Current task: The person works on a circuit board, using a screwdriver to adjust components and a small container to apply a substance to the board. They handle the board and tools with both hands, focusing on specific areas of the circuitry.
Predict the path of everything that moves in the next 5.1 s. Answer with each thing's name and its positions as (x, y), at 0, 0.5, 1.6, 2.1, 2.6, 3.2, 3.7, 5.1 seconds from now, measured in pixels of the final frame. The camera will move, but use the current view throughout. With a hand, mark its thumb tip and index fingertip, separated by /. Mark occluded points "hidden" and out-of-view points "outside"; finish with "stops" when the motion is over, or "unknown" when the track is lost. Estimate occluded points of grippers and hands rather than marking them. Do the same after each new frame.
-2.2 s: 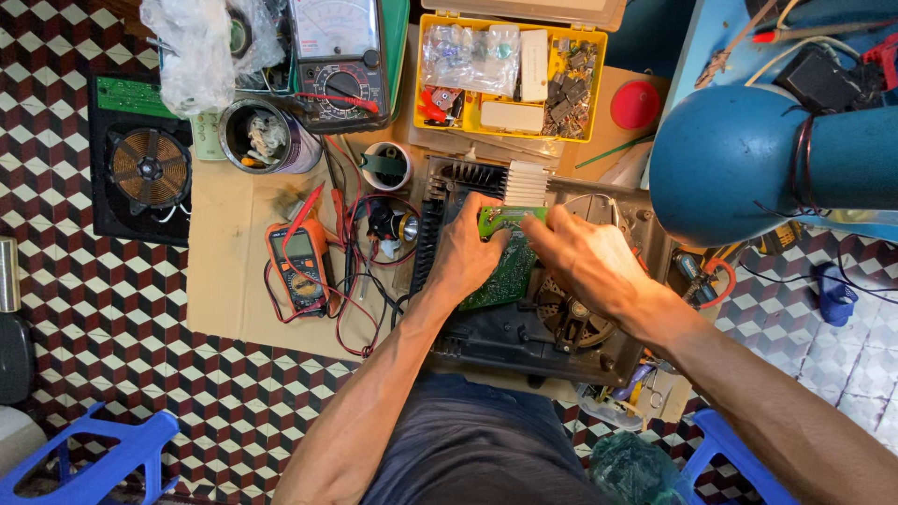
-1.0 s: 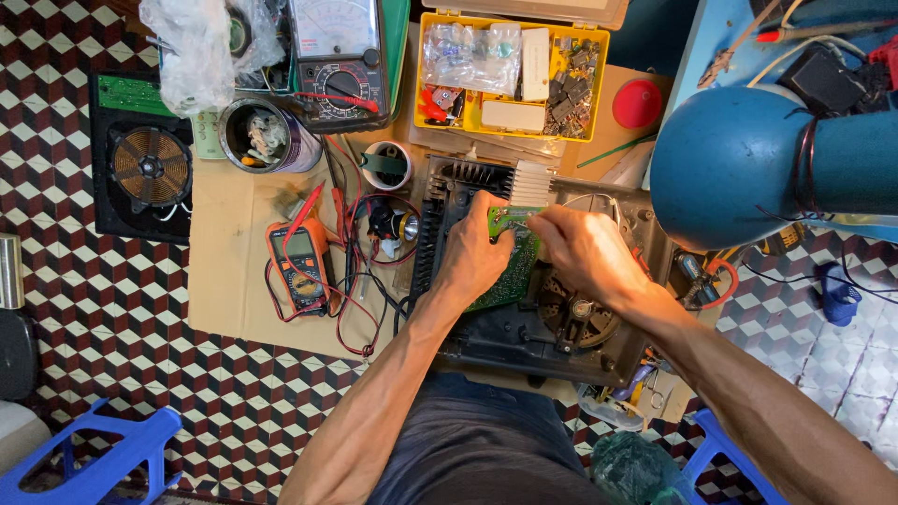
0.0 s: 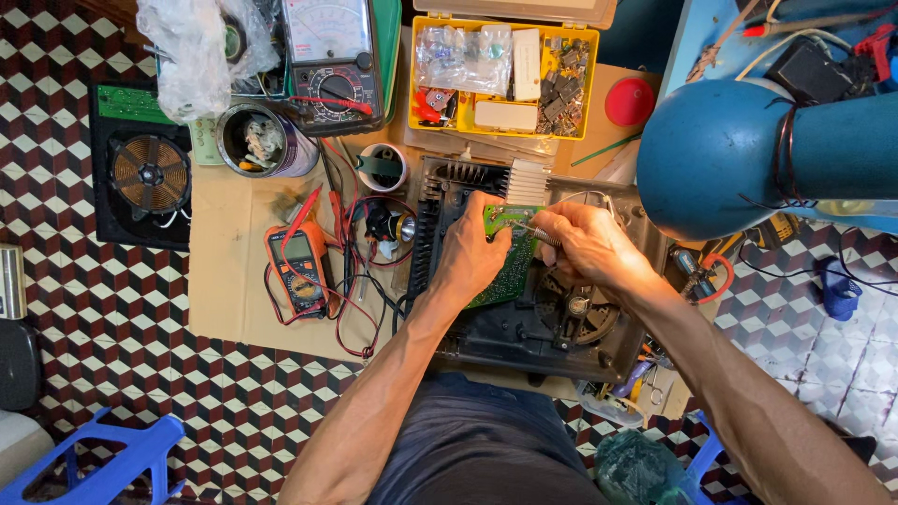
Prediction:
right hand: (545, 217)/(537, 230) (538, 239)/(546, 224) (537, 239)/(545, 224) (538, 237)/(546, 228) (529, 248)/(536, 229) (534, 223)/(535, 244) (530, 234)/(539, 244) (525, 239)/(546, 234)

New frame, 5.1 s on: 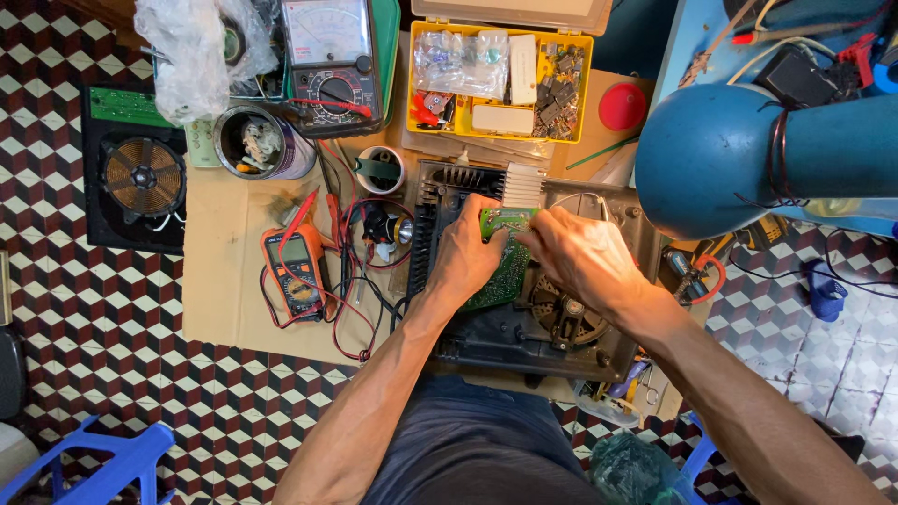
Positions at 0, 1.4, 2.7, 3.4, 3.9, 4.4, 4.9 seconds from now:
circuit board with silver heatsink: (505, 255) (531, 268) (476, 247) (474, 230) stops
small metal screwdriver: hidden (597, 305) (610, 295) (550, 268) (544, 266) (534, 247) (533, 252)
left hand: (504, 230)/(492, 204) (512, 238)/(499, 208) (493, 276)/(485, 246) (487, 260)/(484, 239) (489, 266)/(486, 248) (490, 267)/(491, 252) (493, 270)/(497, 260)
right hand: (522, 239)/(542, 233) (615, 279)/(605, 262) (622, 311)/(616, 294) (543, 268)/(550, 255) (537, 268)/(542, 253) (526, 265)/(551, 275) (522, 258)/(546, 268)

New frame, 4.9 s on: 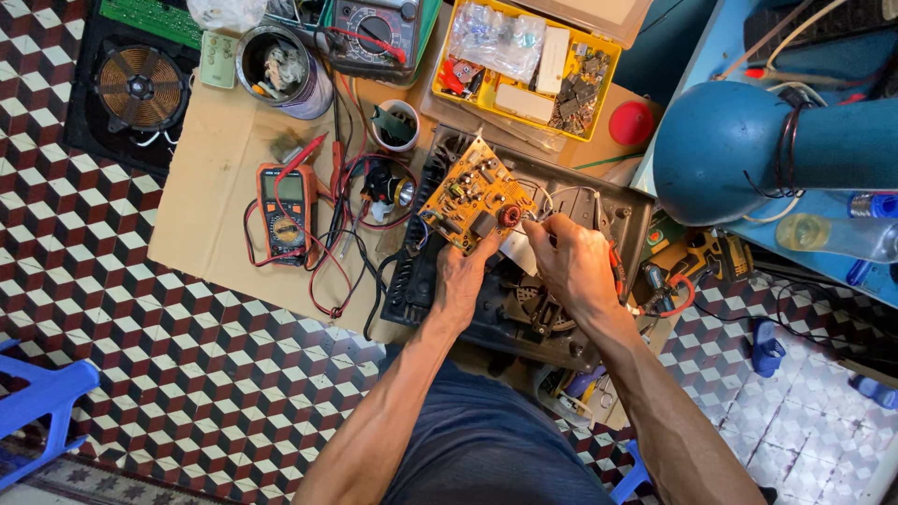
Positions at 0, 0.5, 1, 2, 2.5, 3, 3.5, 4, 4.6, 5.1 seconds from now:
small metal screwdriver: (537, 224) (531, 228) (536, 235) (546, 248) (544, 247) (544, 247) (546, 247) (526, 243) (518, 240) (516, 236)
right hand: (526, 227)/(546, 243) (523, 241)/(541, 246) (524, 252)/(536, 245) (534, 250)/(545, 247) (530, 248)/(543, 244) (531, 248)/(541, 245) (531, 247)/(542, 246) (519, 251)/(533, 243) (518, 254)/(532, 251) (522, 243)/(538, 244)

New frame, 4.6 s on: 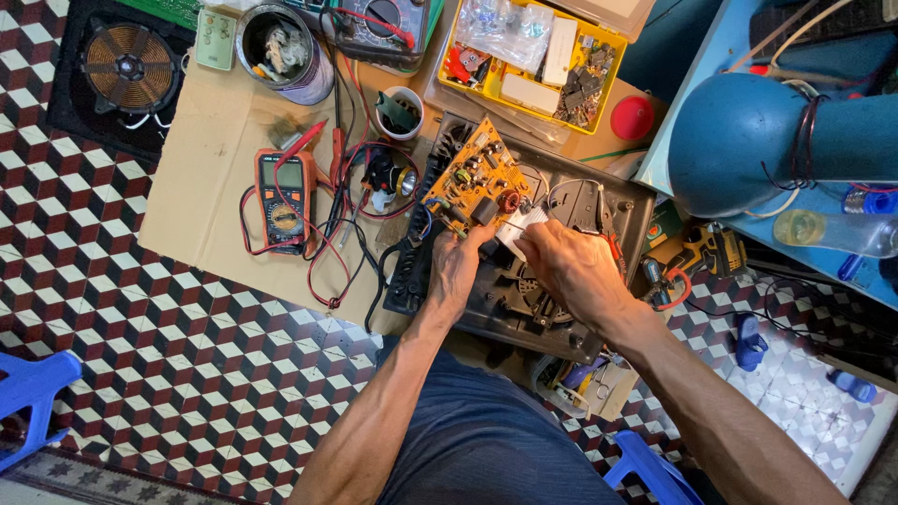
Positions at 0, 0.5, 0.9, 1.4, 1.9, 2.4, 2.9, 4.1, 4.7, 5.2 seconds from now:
small metal screwdriver: (519, 229) (518, 225) (519, 226) (535, 220) (531, 232) (531, 231) (520, 228) (512, 225) (510, 229) (534, 238)
left hand: (486, 229)/(492, 224) (481, 227)/(484, 224) (481, 227)/(485, 225) (479, 224)/(485, 217) (470, 213)/(478, 214) (472, 212)/(473, 228) (478, 219)/(482, 220) (482, 222)/(483, 232) (480, 225)/(483, 226) (472, 215)/(475, 212)
right hand: (520, 243)/(533, 241) (524, 232)/(539, 233) (522, 239)/(533, 225) (541, 224)/(544, 247) (526, 240)/(532, 228) (526, 237)/(531, 225) (525, 241)/(529, 227) (518, 244)/(527, 241) (513, 233)/(523, 236) (526, 238)/(522, 233)

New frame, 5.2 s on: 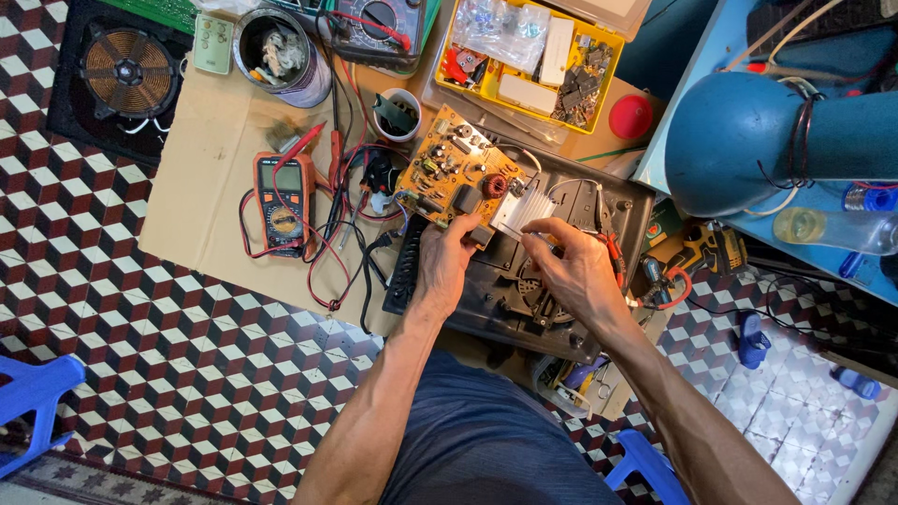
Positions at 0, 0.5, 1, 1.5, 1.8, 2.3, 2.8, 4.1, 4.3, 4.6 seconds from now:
small metal screwdriver: (533, 240) (530, 237) (526, 238) (507, 232) (519, 242) (509, 235) (508, 232) hidden hidden hidden
left hand: (471, 216)/(474, 214) (468, 220)/(476, 221) (472, 219)/(475, 227) (482, 225)/(490, 219) (480, 224)/(486, 219) (477, 221)/(482, 219) (478, 220)/(485, 217) (479, 226)/(486, 220) (481, 228)/(488, 222) (486, 219)/(494, 207)
right hand: (525, 240)/(522, 234) (518, 240)/(518, 232) (516, 241)/(519, 230) (520, 237)/(515, 247) (515, 247)/(524, 234) (517, 225)/(509, 232) (517, 222)/(501, 240) (528, 225)/(527, 220) (527, 230)/(525, 226) (540, 236)/(535, 233)

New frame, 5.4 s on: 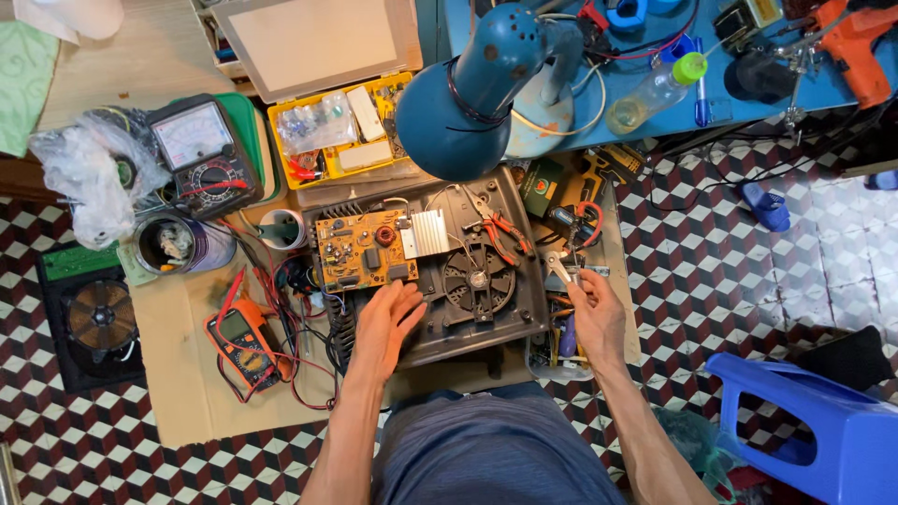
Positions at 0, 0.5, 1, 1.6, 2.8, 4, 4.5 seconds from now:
small metal screwdriver: (574, 279) (458, 317) hidden hidden (420, 307) stops
small white container: hidden hidden hidden hidden hidden (407, 388) (384, 386)
left hand: (393, 286)/(404, 282) (382, 274)/(396, 296) (459, 223)/(519, 215) (367, 203)/(322, 185) (325, 244)/(318, 229) (394, 356)/(414, 371) (382, 342)/(387, 374)
right hand: (570, 285)/(576, 271) (461, 332)/(460, 307) (516, 258)/(517, 206) outside outside (392, 424)/(403, 376) (395, 424)/(372, 405)

